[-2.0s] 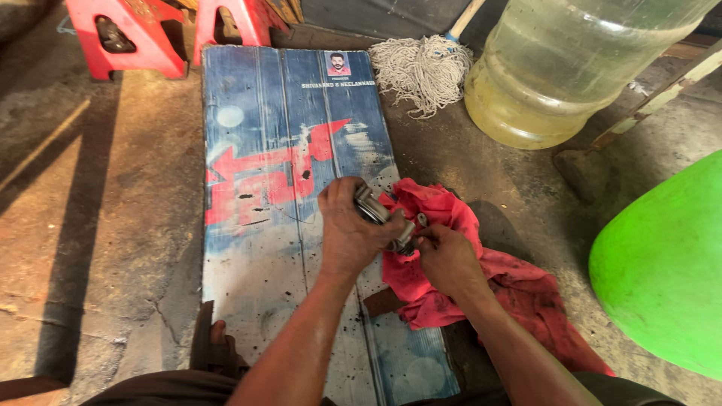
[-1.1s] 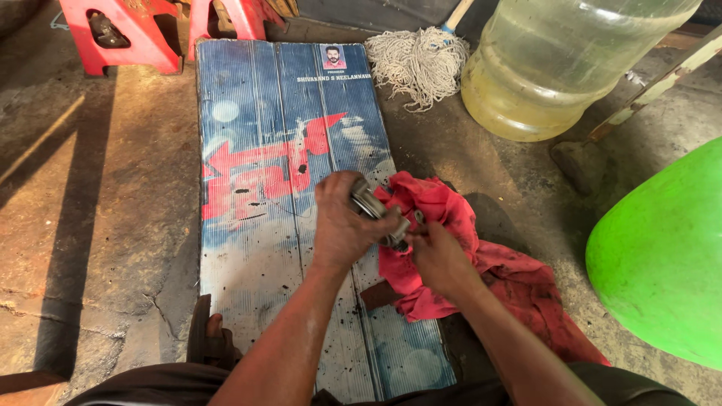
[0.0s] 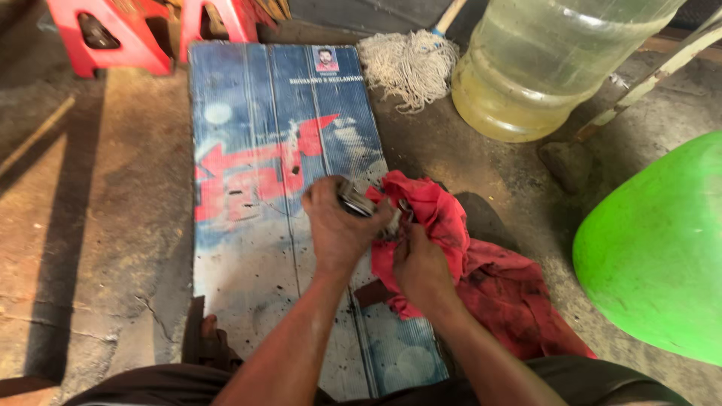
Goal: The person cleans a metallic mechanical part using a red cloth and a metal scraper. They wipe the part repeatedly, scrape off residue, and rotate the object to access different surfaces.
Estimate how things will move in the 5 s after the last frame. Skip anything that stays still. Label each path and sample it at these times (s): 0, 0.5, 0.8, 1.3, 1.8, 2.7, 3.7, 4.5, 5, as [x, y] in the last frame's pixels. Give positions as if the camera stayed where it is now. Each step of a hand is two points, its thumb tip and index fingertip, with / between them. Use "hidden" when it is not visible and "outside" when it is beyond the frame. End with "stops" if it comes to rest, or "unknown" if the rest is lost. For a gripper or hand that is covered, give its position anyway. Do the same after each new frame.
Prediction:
grey metal mechanical part with spring lever: [368, 209] [362, 218] [366, 218] [370, 218] [370, 218] [353, 207] [350, 204] [364, 207] [367, 214]
flat metal scraper: [407, 234] [409, 239] [410, 241] [407, 244] [409, 235] [402, 218] [392, 223] [402, 226] [403, 232]
left hand: [391, 209]/[352, 188] [381, 222]/[349, 194] [381, 220]/[347, 192] [386, 219]/[353, 192] [386, 219]/[351, 192] [358, 196]/[330, 181] [352, 190]/[327, 179] [369, 200]/[339, 180] [379, 210]/[349, 183]
right hand: [400, 242]/[403, 232] [396, 243]/[396, 237] [427, 242]/[409, 232] [411, 240]/[414, 247] [422, 230]/[413, 231] [411, 224]/[402, 213] [410, 224]/[399, 219] [412, 229]/[415, 226] [405, 231]/[407, 234]

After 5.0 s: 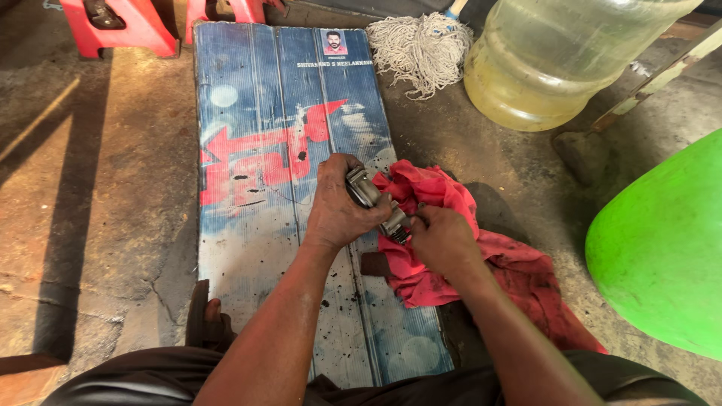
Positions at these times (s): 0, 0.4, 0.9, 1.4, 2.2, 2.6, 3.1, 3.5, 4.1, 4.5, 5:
grey metal mechanical part with spring lever: [375, 201] [373, 199] [378, 199] [371, 202] [366, 208] stops
flat metal scraper: [411, 221] [413, 213] [414, 211] [414, 210] [388, 236] [388, 236] [391, 237] [410, 229] [390, 235] [381, 236] [384, 237]
left hand: [387, 197]/[357, 169] [384, 197]/[353, 170] [390, 201]/[361, 172] [382, 203]/[362, 165] [367, 184]/[366, 173] [369, 183]/[368, 174] [367, 183]/[365, 176] [368, 185]/[367, 177] [360, 185]/[364, 176] [361, 183]/[364, 176] [366, 185]/[368, 179]
right hand: [413, 220]/[415, 223] [419, 214]/[416, 212] [409, 231]/[410, 235] [413, 214]/[412, 209] [398, 239]/[387, 233] [408, 237]/[396, 231] [403, 237]/[395, 234] [416, 233]/[409, 228] [413, 234]/[393, 232] [406, 233]/[391, 231] [408, 239]/[393, 234]

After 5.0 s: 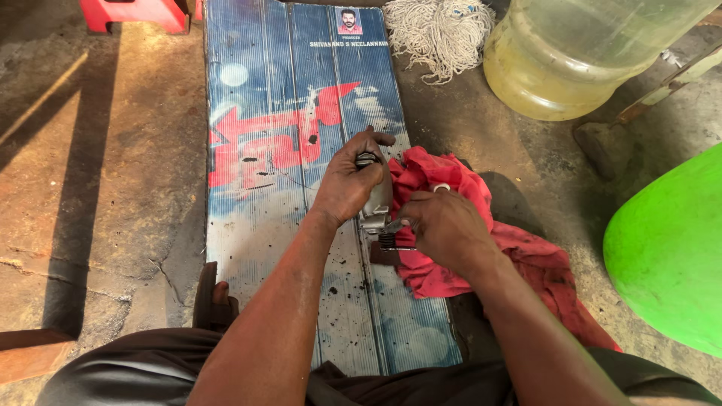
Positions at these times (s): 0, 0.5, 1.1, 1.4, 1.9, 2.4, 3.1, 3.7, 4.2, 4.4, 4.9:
grey metal mechanical part with spring lever: [377, 197] [379, 198] [381, 198] [389, 203] [387, 193] [389, 191] [388, 189] [384, 182] [377, 167] [368, 173] [334, 151]
flat metal scraper: [395, 224] [396, 226] [396, 227] [405, 227] [413, 222] [422, 218] [419, 216] [472, 199] hidden hidden hidden
stained red cloth: [479, 239] [479, 239] [479, 239] [479, 239] [479, 239] [479, 239] [479, 239] [479, 239] [463, 235] [457, 223] [455, 235]
left hand: [378, 170]/[380, 165] [381, 170]/[381, 163] [381, 166]/[382, 162] [395, 171]/[392, 165] [378, 160]/[370, 160] [376, 157]/[367, 158] [365, 154]/[360, 160] [364, 145]/[345, 150] [354, 130]/[346, 156] [333, 136]/[338, 155] [280, 125]/[290, 132]
right hand: [420, 228]/[404, 222] [413, 239]/[399, 237] [420, 228]/[405, 225] [408, 232]/[405, 228] [427, 222]/[412, 218] [416, 219]/[413, 208] [413, 216]/[410, 208] [441, 218]/[475, 201] [471, 194]/[479, 192] [472, 180]/[474, 155] [458, 203]/[438, 185]

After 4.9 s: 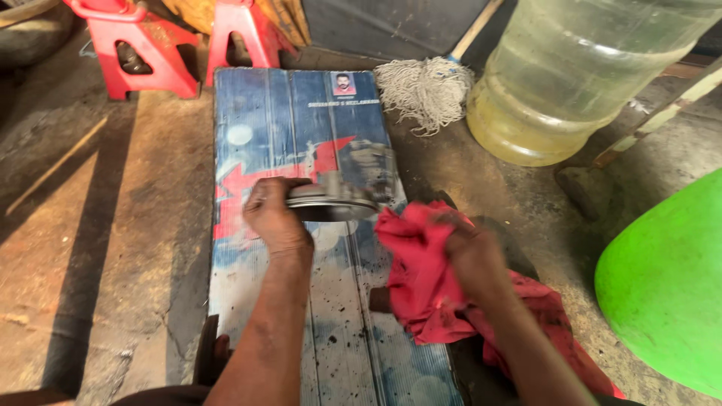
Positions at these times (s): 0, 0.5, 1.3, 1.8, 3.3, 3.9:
grey metal mechanical part with spring lever: [332, 197] [363, 209] [321, 200] [371, 214] [326, 169] [405, 200]
flat metal scraper: hidden hidden hidden [445, 219] hidden [467, 219]
stained red cloth: [446, 277] [454, 263] [440, 276] [468, 278] [464, 248] [487, 278]
left hand: [281, 176]/[290, 181] [343, 177]/[338, 188] [273, 168]/[285, 182] [348, 183]/[348, 190] [352, 182]/[281, 112] [452, 240]/[400, 144]
right hand: [450, 243]/[431, 226] [400, 256]/[407, 208] [422, 267]/[421, 248] [421, 227]/[439, 195] [486, 201]/[485, 209] [446, 218]/[463, 191]

